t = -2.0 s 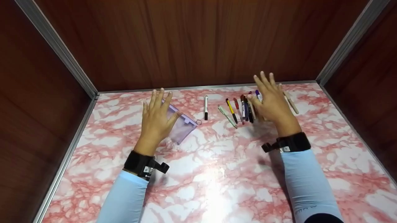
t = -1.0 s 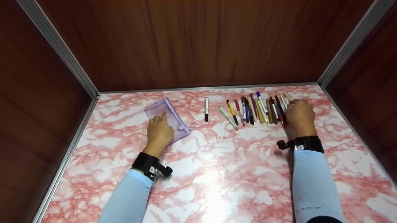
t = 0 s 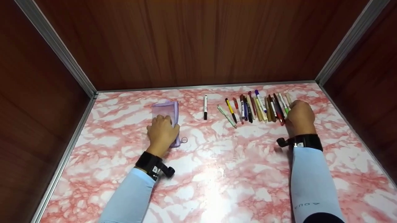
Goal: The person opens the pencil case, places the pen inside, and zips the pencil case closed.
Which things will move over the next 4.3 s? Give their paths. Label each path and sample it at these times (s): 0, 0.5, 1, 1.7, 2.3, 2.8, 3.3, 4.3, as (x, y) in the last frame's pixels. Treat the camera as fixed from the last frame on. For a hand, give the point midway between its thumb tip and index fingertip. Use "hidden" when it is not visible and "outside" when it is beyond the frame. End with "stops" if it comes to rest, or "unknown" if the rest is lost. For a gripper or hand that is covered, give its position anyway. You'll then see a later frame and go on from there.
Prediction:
purple mesh pencil case: (166, 118) (178, 119) stops
beige pen: (289, 99) (291, 99) (286, 97) (278, 93) (231, 90) (191, 104) (176, 107) hidden

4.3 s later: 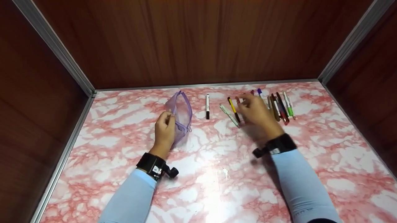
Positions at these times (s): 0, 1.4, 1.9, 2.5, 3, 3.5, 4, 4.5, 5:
pale pink pen: (291, 105) (289, 103) (288, 104) (292, 103) (296, 102) (288, 96) (251, 90) (212, 98) (197, 110)
right hand: (242, 99) (293, 106) (291, 107) (295, 103) (296, 100) (290, 90) (253, 86) (214, 96) (198, 109)

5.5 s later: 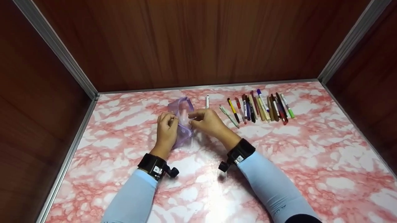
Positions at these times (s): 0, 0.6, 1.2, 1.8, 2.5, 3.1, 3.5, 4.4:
white pen with green grip: (288, 106) (288, 106) (286, 103) (285, 101) (283, 102) (285, 103) (290, 100) (254, 84)
right hand: (193, 117) (231, 96) (284, 93) (290, 105) (286, 109) (289, 110) (291, 101) (255, 87)

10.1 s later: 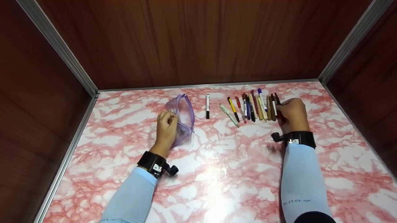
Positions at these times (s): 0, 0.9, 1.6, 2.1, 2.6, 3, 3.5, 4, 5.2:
dark brown pen: (278, 102) (254, 90) (199, 101) (187, 111) hidden hidden hidden hidden hidden
right hand: (280, 105) (259, 83) (202, 100) (189, 110) (207, 108) (248, 96) (283, 98) (281, 104) (283, 105)

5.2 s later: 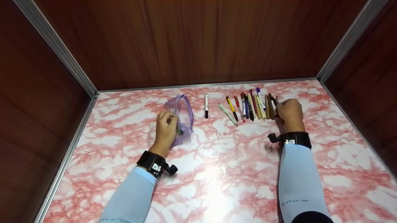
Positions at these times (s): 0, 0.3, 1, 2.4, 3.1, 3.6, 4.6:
clear pen with red grip: (278, 103) (279, 104) (278, 97) (194, 111) hidden hidden hidden
dark blue pen: (278, 109) (278, 109) (278, 109) (278, 109) (278, 109) (276, 106) (274, 102)
right hand: (281, 104) (283, 102) (282, 89) (200, 104) (199, 110) (248, 89) (279, 102)

